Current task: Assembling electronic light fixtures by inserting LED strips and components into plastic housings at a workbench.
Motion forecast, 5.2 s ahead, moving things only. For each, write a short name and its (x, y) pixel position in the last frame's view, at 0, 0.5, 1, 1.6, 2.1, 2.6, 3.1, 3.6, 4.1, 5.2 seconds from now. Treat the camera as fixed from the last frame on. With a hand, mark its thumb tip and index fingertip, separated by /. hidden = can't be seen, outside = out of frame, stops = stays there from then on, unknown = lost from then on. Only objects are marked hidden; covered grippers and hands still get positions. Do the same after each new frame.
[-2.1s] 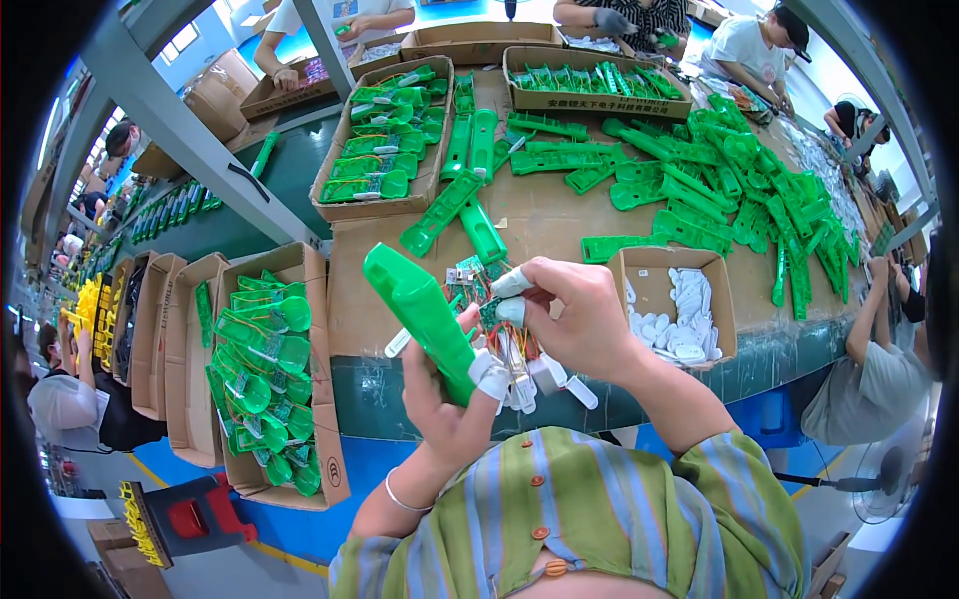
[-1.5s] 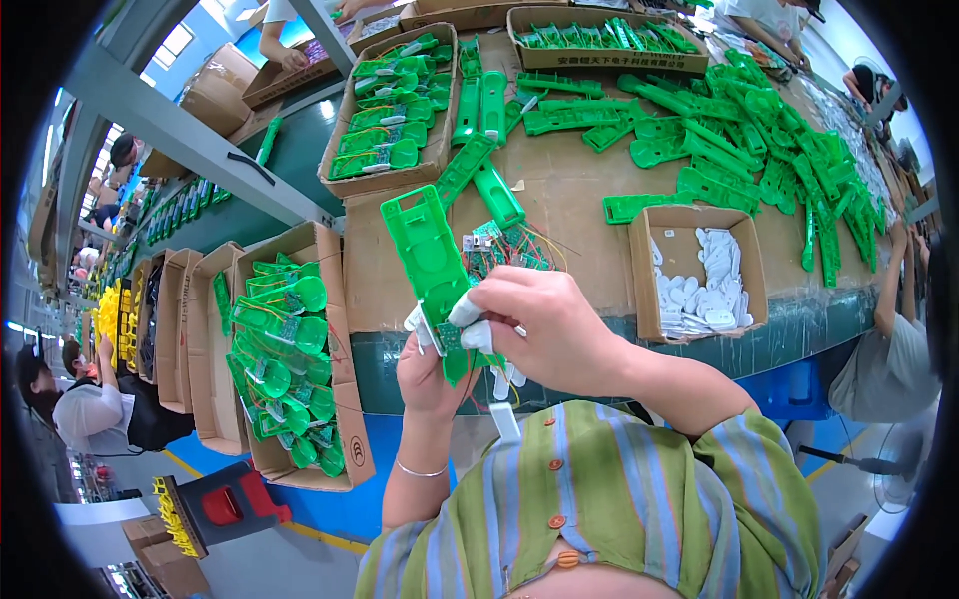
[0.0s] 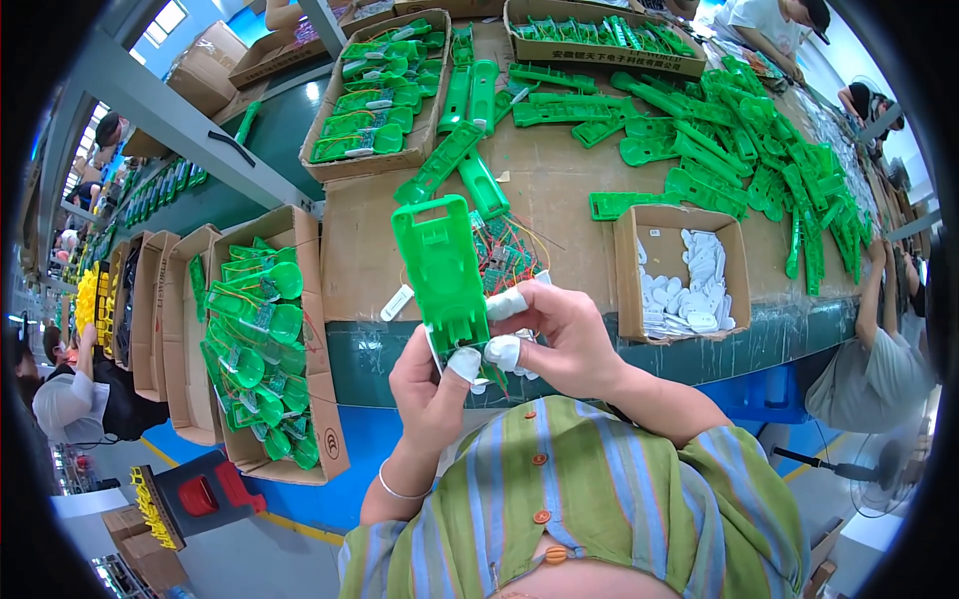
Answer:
green plastic housing: (447, 288) (406, 272) (418, 262) (406, 285) (446, 291) (483, 335) (462, 314) (303, 354) (271, 435) (271, 441)
green plastic housing: (439, 163) (439, 163) (439, 163) (439, 163) (439, 163) (439, 163) (439, 163) (439, 163) (457, 163) (444, 265)
circuit board with wires and LED strip: (469, 359) (436, 318) (435, 321) (452, 344) (465, 352) (480, 388) (464, 368) (328, 390) (271, 445) (276, 446)
left hand: (471, 349)/(470, 318) (424, 309)/(436, 271) (455, 334)/(437, 276) (481, 341)/(441, 297) (482, 358)/(450, 293) (500, 404)/(496, 328) (477, 383)/(461, 314) (343, 402)/(301, 372) (267, 446)/(248, 450) (467, 327)/(410, 271)
right hand: (499, 350)/(488, 313) (486, 385)/(466, 343) (552, 250)/(543, 235) (478, 361)/(486, 326) (505, 323)/(488, 287) (496, 264)/(476, 233) (474, 291)/(454, 251) (434, 239)/(392, 213) (457, 185)/(446, 182) (639, 267)/(641, 251)

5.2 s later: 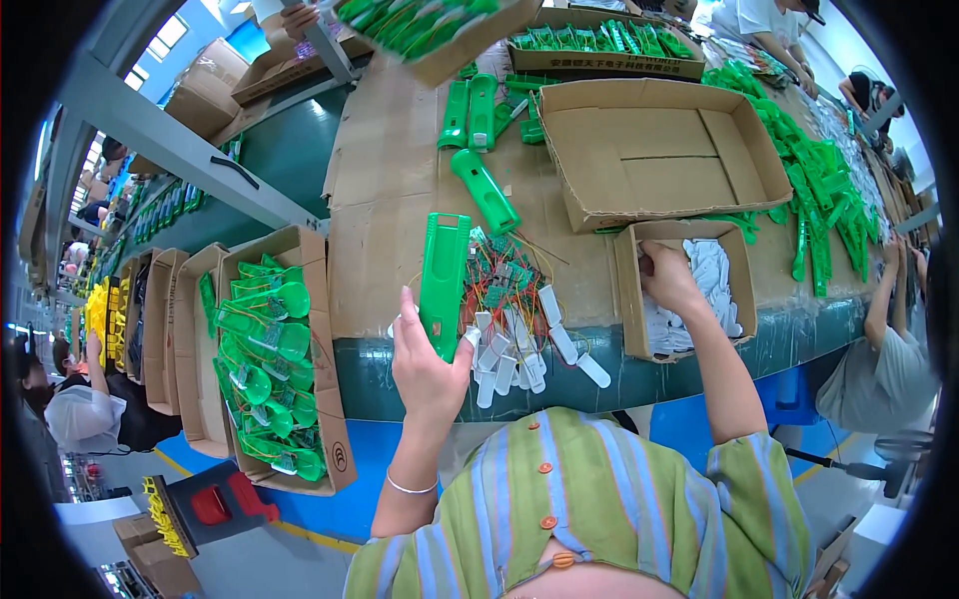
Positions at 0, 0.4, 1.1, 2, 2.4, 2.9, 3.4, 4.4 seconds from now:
green plastic housing: (442, 285) (436, 293) (457, 316) (444, 331) (384, 313) (335, 329) (354, 298) (374, 306)
circuit board with wires and LED strip: hidden hidden hidden hidden (481, 245) (461, 242) (447, 287) (399, 358)
white plastic switch slider: hidden (653, 265) (486, 340) (466, 362) (404, 332) (364, 348) (392, 333) (382, 348)
left hand: (468, 343)/(410, 290) (459, 348)/(396, 301) (488, 369)/(447, 316) (471, 369)/(436, 322) (412, 342)/(409, 309) (368, 349)/(362, 315) (396, 341)/(390, 282) (373, 362)/(393, 303)
right hand: (641, 275)/(643, 259) (662, 275)/(661, 266) (491, 342)/(485, 327) (483, 353)/(485, 345) (496, 240)/(495, 230) (473, 251)/(471, 241) (470, 300)/(461, 281) (425, 355)/(418, 335)

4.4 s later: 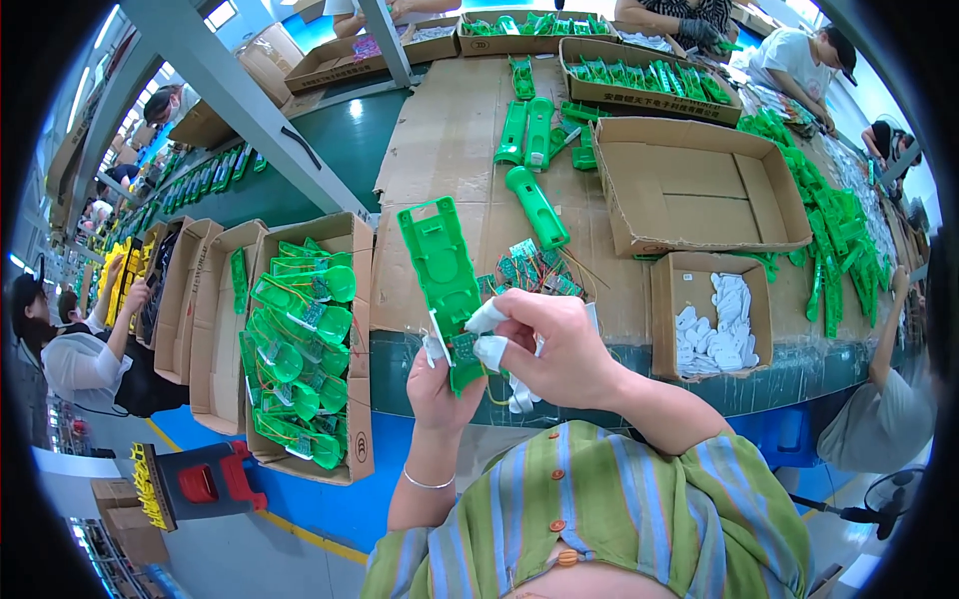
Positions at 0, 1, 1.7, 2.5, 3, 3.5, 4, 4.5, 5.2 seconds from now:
green plastic housing: (445, 292) (457, 293) (478, 301) (424, 274) (468, 294) (474, 300) (471, 317) (503, 325) (536, 345)
circuit board with wires and LED strip: (465, 344) (473, 341) (494, 364) (435, 323) (485, 351) (490, 353) (471, 356) (505, 373) (529, 389)
white plastic switch slider: (439, 337) (453, 336) (461, 356) (419, 322) (463, 348) (475, 354) (447, 348) (491, 378) (512, 394)
left hand: (430, 348)/(453, 296) (451, 352)/(473, 319) (497, 356)/(491, 325) (454, 333)/(424, 277) (508, 357)/(497, 323) (512, 360)/(482, 319) (435, 343)/(496, 336) (519, 396)/(501, 332) (526, 431)/(528, 349)
right hand: (490, 344)/(487, 324) (507, 367)/(498, 343) (518, 355)/(519, 323) (564, 347)/(550, 328) (534, 342)/(539, 317) (525, 358)/(526, 327) (562, 310)/(563, 293) (558, 304)/(532, 276) (550, 326)/(542, 283)

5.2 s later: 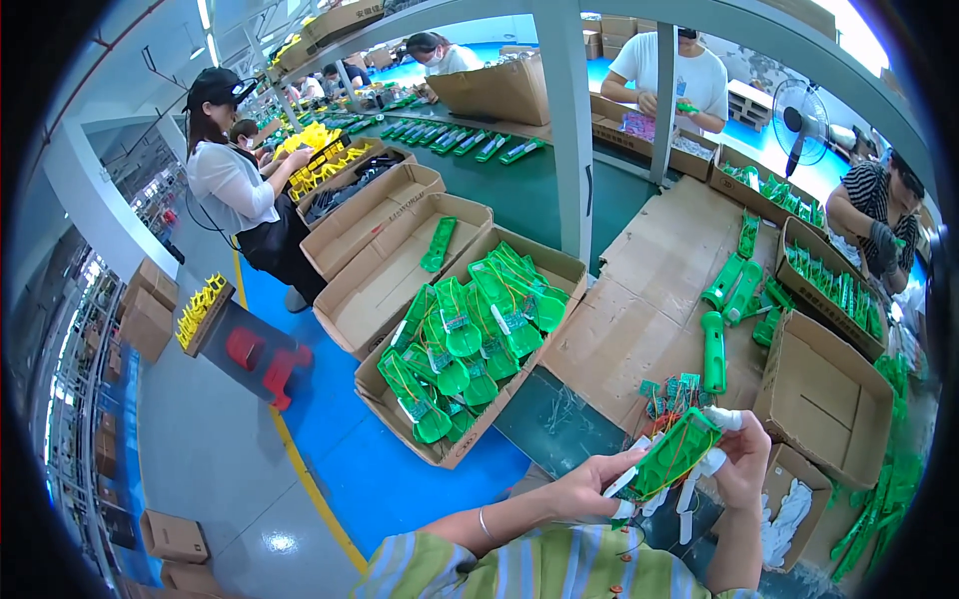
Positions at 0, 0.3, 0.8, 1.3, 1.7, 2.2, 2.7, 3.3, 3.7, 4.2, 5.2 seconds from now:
green plastic housing: (673, 455) (662, 457) (466, 321) (437, 404) stops
green plastic housing: (715, 352) (715, 352) (706, 347) (632, 458) (661, 414) (666, 425) (667, 431) (656, 423) (655, 426) (661, 439) (609, 402)
circuit board with wires and LED strip: (641, 485) (633, 488) (458, 333) (429, 409) stops
white plastic switch slider: (620, 482) (616, 487) (450, 332) (422, 413) stops
white plastic switch slider: hidden hidden hidden hidden hidden (703, 459) (757, 409) (665, 453) (664, 460) (662, 463) (610, 419)
left hand: (619, 514)/(660, 455) (628, 503)/(650, 451) (461, 339)/(442, 299) (599, 470)/(635, 438) (652, 457)/(651, 411) (664, 456)/(661, 409) (643, 470)/(660, 414) (665, 472)/(652, 406) (661, 481)/(656, 409) (637, 474)/(657, 414) (608, 422)/(617, 404)
right hand: (698, 447)/(711, 413) (692, 448)/(701, 412) (701, 377)/(725, 353) (723, 494)/(734, 455) (757, 517)/(758, 501) (714, 464)/(721, 454) (759, 416)/(762, 410) (671, 464)/(678, 455) (667, 470)/(675, 463) (674, 476)/(673, 446) (688, 433)/(687, 422)

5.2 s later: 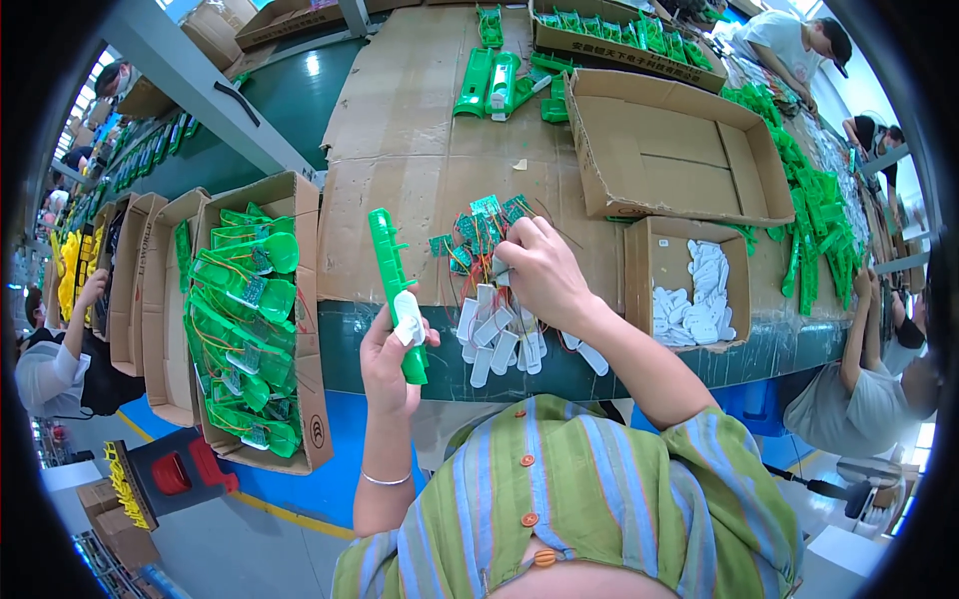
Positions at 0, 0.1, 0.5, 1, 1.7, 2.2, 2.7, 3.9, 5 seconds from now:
green plastic housing: (397, 295) (378, 297) (345, 277) (336, 268) (381, 251) (383, 254) (395, 256) (427, 248) (386, 181)
circuit board with wires and LED strip: (499, 259) (521, 248) (520, 197) (464, 199) (404, 297) (401, 303) (412, 308) (441, 319) (393, 226)
white plastic switch slider: (408, 316) (392, 319) (366, 320) (352, 311) (371, 300) (375, 299) (390, 304) (409, 321) (358, 211)
left hand: (400, 327)/(410, 289) (391, 328)/(395, 288) (359, 313)/(370, 258) (346, 314)/(360, 247) (369, 309)/(397, 244) (361, 311)/(393, 263) (388, 319)/(405, 271) (443, 314)/(429, 276) (393, 216)/(407, 190)
right hand: (519, 264)/(507, 255) (518, 252)/(513, 241) (517, 194)/(512, 172) (481, 198)/(465, 180) (443, 283)/(429, 264) (434, 316)/(422, 293) (457, 334)/(447, 315) (472, 321)/(461, 268) (553, 220)/(539, 149)

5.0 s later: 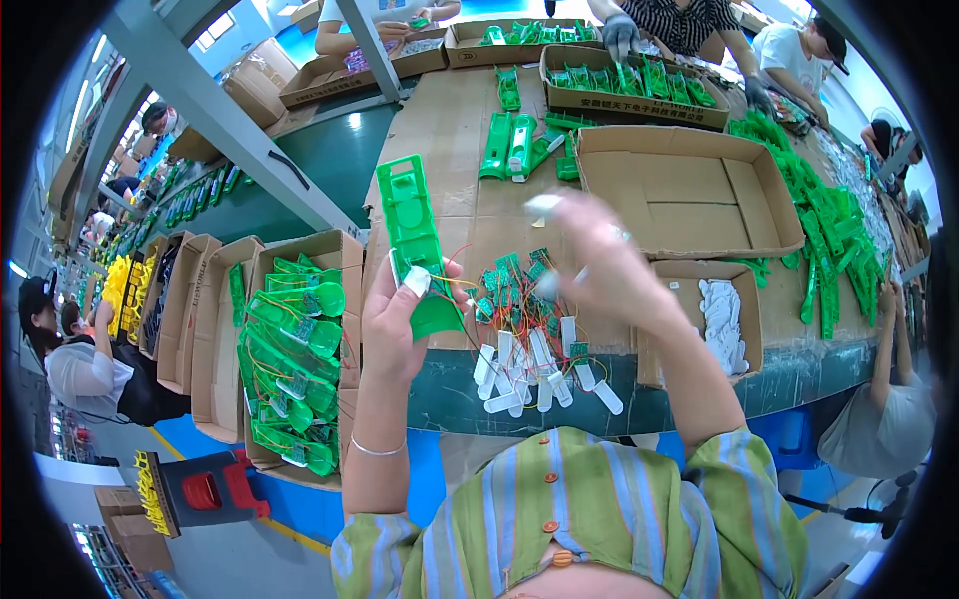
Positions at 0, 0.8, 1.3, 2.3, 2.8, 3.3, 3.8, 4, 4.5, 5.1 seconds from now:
green plastic housing: (417, 246) (447, 267) (467, 309) (509, 351) (266, 434) (291, 447) stops
green housing with wired LED: (520, 147) (520, 147) (520, 147) (520, 147) (520, 144) (481, 175) (517, 286) (519, 296) (522, 338) (525, 371)
circuit board with wires and LED strip: (423, 282) (464, 331) (477, 363) (499, 404) (272, 445) (294, 453) stops
white plastic switch slider: (396, 270) (447, 329) (459, 360) (487, 400) (272, 457) (292, 462) stops
left hand: (422, 274)/(434, 253) (478, 345)/(469, 290) (487, 372)/(472, 317) (501, 429)/(503, 351) (288, 441)/(249, 434) (359, 390)/(303, 381) (507, 341)/(493, 294) (513, 349)/(499, 305) (528, 397)/(525, 343) (531, 414)/(547, 362)
right hand: (560, 274)/(542, 213) (499, 341)/(511, 305) (525, 320)/(513, 288) (518, 329)/(510, 288) (507, 179)/(499, 153) (536, 196)/(528, 158) (567, 300)/(570, 243) (558, 283)/(557, 239) (549, 306)/(529, 258) (549, 284)/(537, 262)

